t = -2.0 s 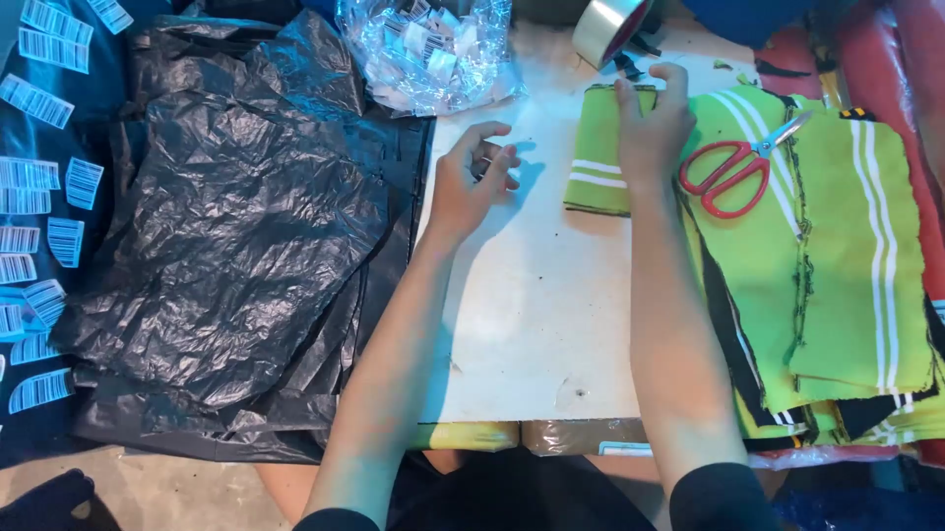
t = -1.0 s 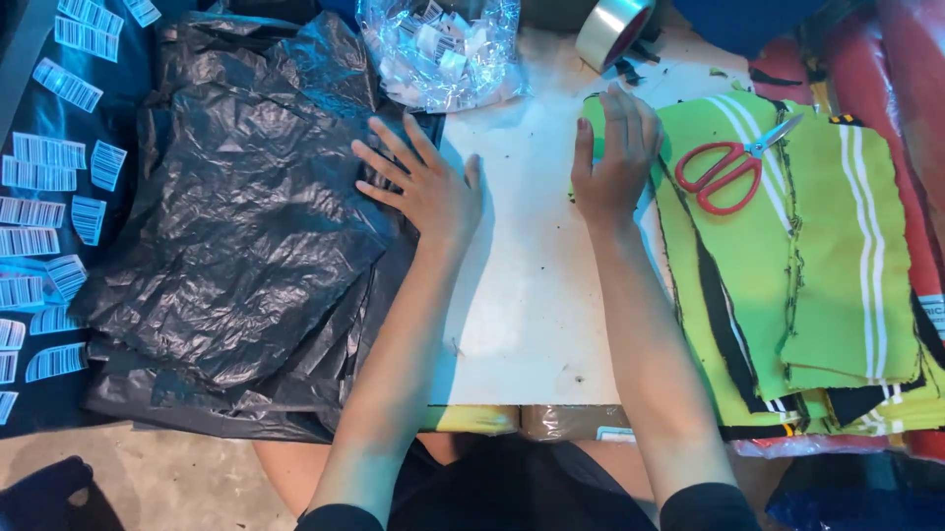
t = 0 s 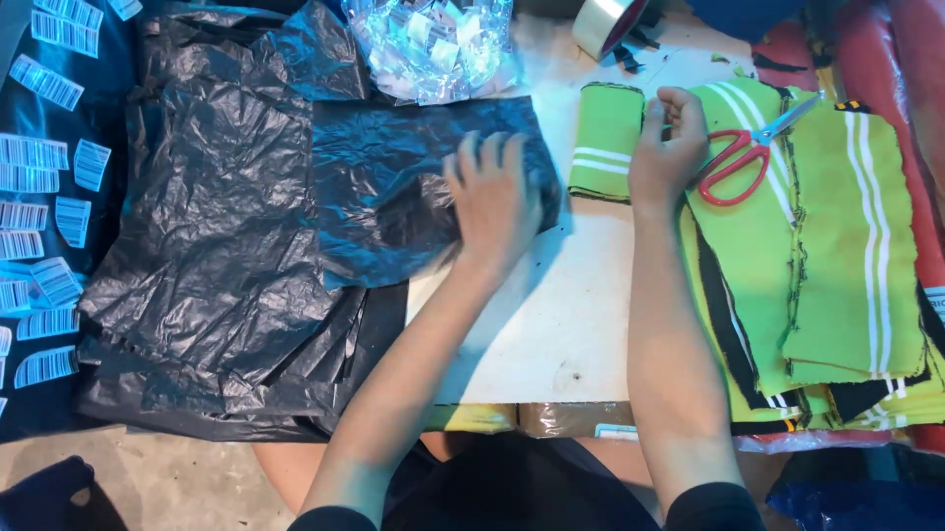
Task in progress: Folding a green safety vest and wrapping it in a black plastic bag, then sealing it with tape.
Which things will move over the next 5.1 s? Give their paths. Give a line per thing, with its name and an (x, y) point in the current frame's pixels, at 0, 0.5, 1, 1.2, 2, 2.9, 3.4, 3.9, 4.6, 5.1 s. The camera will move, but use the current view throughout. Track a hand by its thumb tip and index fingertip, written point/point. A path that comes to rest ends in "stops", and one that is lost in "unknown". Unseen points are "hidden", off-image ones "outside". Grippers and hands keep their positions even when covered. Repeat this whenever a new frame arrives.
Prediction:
folded green vest with white stripes: (605, 142) (607, 141) (610, 143) (607, 145) (602, 142) (645, 96) (660, 84) (635, 90) (527, 164) (521, 169)
black plastic bag sheet: (431, 189) (441, 161) (443, 203) (429, 212) (438, 236) (500, 253) (517, 214) stops
left hand: (526, 179)/(521, 139) (529, 192)/(527, 156) (520, 193)/(484, 146) (502, 221)/(486, 162) (518, 167)/(474, 125) (602, 220)/(574, 173) (540, 180)/(532, 126) (529, 152)/(522, 124) (467, 145)/(460, 129) (464, 146)/(461, 130)
right hand: (658, 101)/(657, 94) (588, 106)/(593, 98) (587, 109)/(591, 102) (587, 110)/(590, 104) (619, 120)/(640, 120) (664, 66)/(672, 72) (681, 71)/(672, 48) (657, 72)/(645, 63) (535, 140)/(537, 141) (526, 135)/(529, 102)

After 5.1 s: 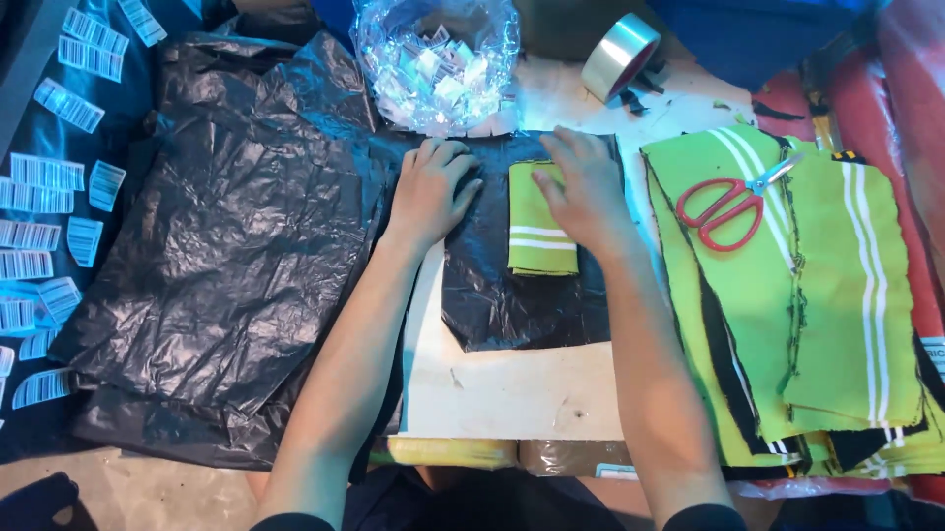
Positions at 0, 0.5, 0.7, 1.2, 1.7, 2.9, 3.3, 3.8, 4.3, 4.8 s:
folded green vest with white stripes: (542, 218) (522, 222) (533, 213) (546, 238) (546, 238) (546, 238) (546, 238) (546, 238) (539, 245) (543, 247)
red-handled scissors: (743, 195) (743, 195) (743, 195) (743, 195) (743, 195) (743, 195) (713, 220) (732, 191) (715, 195) (715, 195)
left hand: (477, 180)/(474, 163) (467, 174)/(475, 166) (468, 173)/(476, 166) (475, 170)/(484, 163) (512, 279)/(496, 220) (455, 162)/(447, 140) (515, 181)/(506, 163) (535, 208)/(527, 184) (579, 282)/(574, 201) (578, 299)/(572, 221)
right hand: (539, 173)/(542, 141) (500, 225)/(527, 165) (514, 243)/(499, 184) (578, 179)/(575, 177) (585, 184)/(578, 174) (624, 176)/(632, 179) (647, 184)/(685, 181) (671, 160)/(689, 162) (603, 183)/(622, 158) (610, 173)/(620, 169)

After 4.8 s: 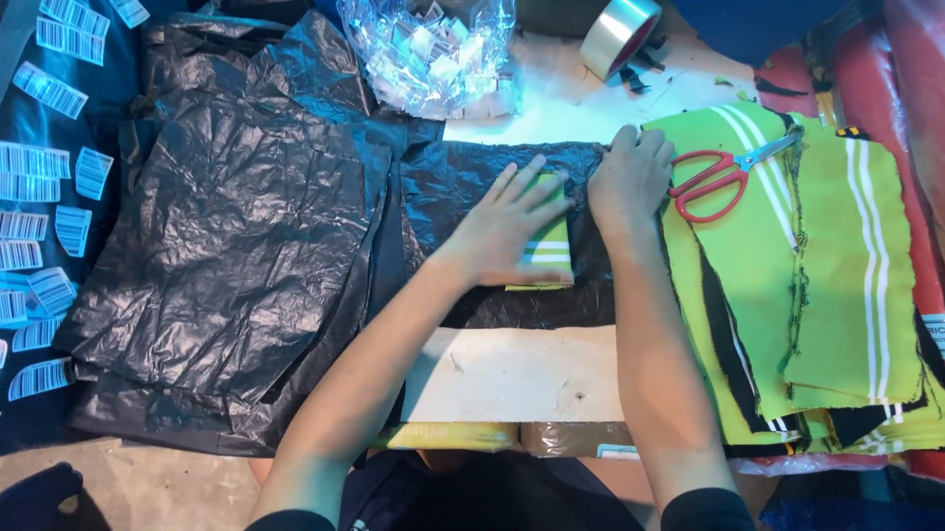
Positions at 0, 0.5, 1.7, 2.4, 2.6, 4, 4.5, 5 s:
black plastic bag sheet: (520, 236) (521, 236) (517, 236) (521, 235) (523, 237) (549, 236) stops
red-handled scissors: (729, 171) (729, 171) (605, 144) (579, 99) stops
left hand: (576, 284)/(570, 205) (448, 164)/(465, 160) (449, 167)/(464, 160) (460, 163)/(464, 159) (469, 167)/(468, 157) (499, 142)/(513, 133) (488, 159)/(487, 141) (456, 172)/(434, 174)
right hand: (608, 156)/(618, 150) (529, 200)/(541, 187) (590, 179)/(592, 173) (583, 157)/(581, 140) (590, 161)/(589, 153) (596, 168)/(626, 171) (518, 181)/(543, 151) (602, 180)/(619, 187)

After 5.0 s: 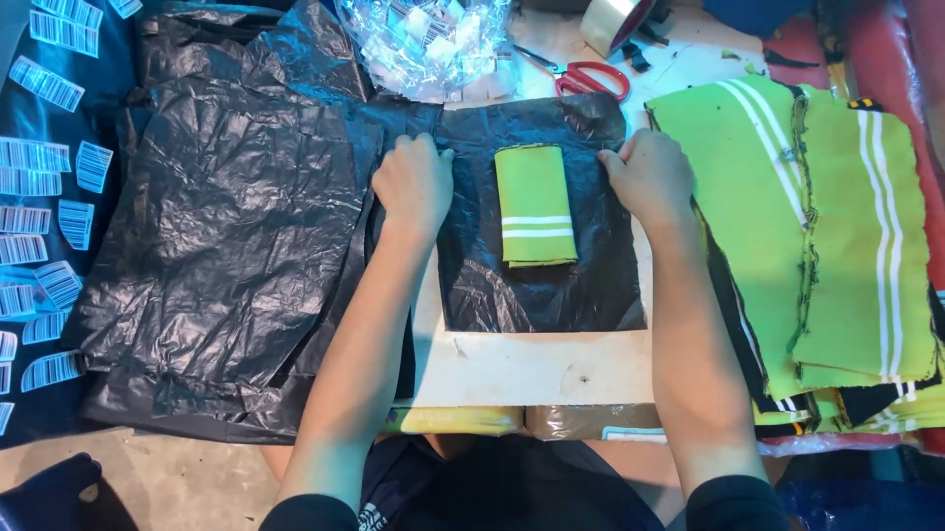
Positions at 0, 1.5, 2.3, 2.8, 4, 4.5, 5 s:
folded green vest with white stripes: (534, 205) (534, 199) (572, 205) hidden hidden hidden hidden
black plastic bag sheet: (539, 215) (560, 213) (569, 216) stops
left hand: (449, 155)/(426, 157) (520, 187)/(537, 136) (573, 208)/(578, 150) (590, 208)/(593, 142) (586, 205)/(590, 125) (598, 226)/(595, 132) (602, 258)/(597, 152)
right hand: (601, 159)/(619, 165) (572, 136)/(583, 142) (589, 142)/(596, 144) (619, 138)/(627, 145) (606, 144)/(581, 143) (633, 139)/(625, 127) (605, 156)/(620, 152)

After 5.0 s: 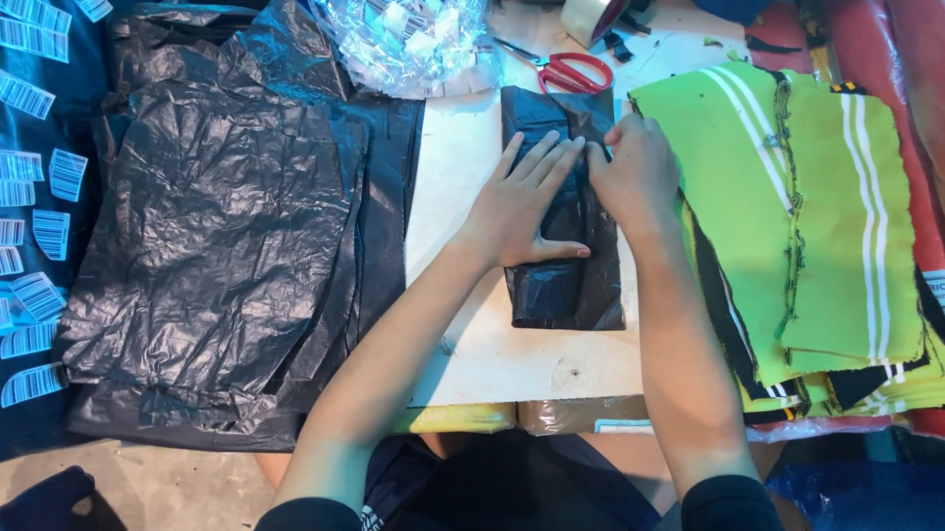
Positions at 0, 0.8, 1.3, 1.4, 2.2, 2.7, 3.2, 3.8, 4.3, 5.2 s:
black plastic bag sheet: (561, 209) (562, 204) (562, 211) (562, 210) (552, 210) (535, 210) stops
left hand: (593, 252)/(584, 146) (562, 206)/(573, 142) (595, 261)/(576, 139) (593, 260)/(576, 136) (591, 260)/(571, 127) (568, 198)/(555, 111) (528, 203)/(542, 133) (576, 142)/(566, 104) (562, 60)/(557, 66) (582, 115)/(551, 122)
right hand: (592, 151)/(607, 146) (499, 325)/(528, 299) (603, 173)/(632, 194) (595, 169)/(620, 187) (559, 155)/(572, 139) (562, 170)/(560, 156) (562, 175)/(542, 167) (547, 224)/(533, 212) (550, 219)/(532, 222) (542, 218)/(535, 208)

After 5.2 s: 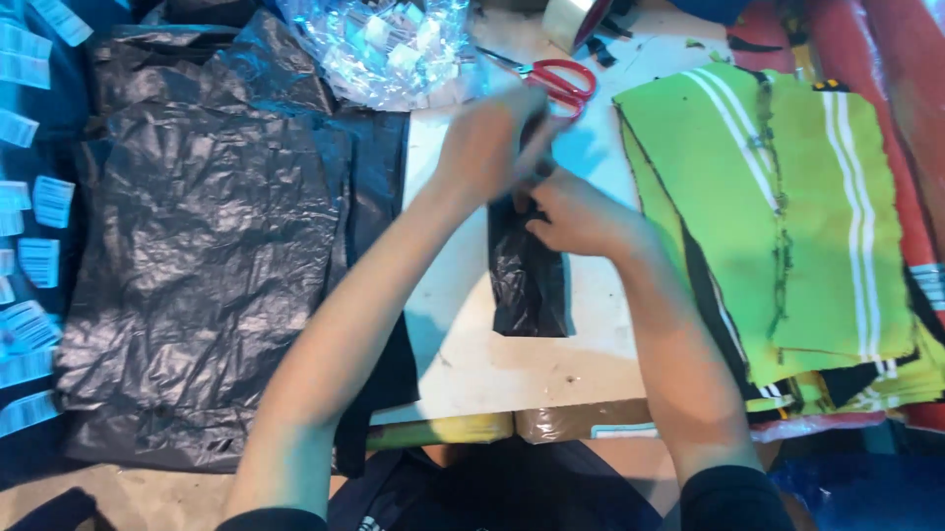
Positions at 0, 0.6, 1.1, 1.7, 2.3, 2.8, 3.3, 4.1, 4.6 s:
left hand: (567, 124)/(536, 131) (506, 310)/(499, 287) (510, 360)/(529, 353) (522, 211)/(506, 182) (519, 198)/(504, 186) (515, 190)/(506, 186) (529, 210)/(520, 172) (541, 217)/(520, 165) (515, 167)/(484, 128)
right hand: (533, 225)/(526, 215) (530, 220)/(522, 199) (528, 226)/(522, 201) (521, 225)/(516, 182) (513, 218)/(508, 172) (528, 202)/(530, 177) (559, 189)/(549, 164) (537, 190)/(548, 172) (525, 185)/(569, 175)

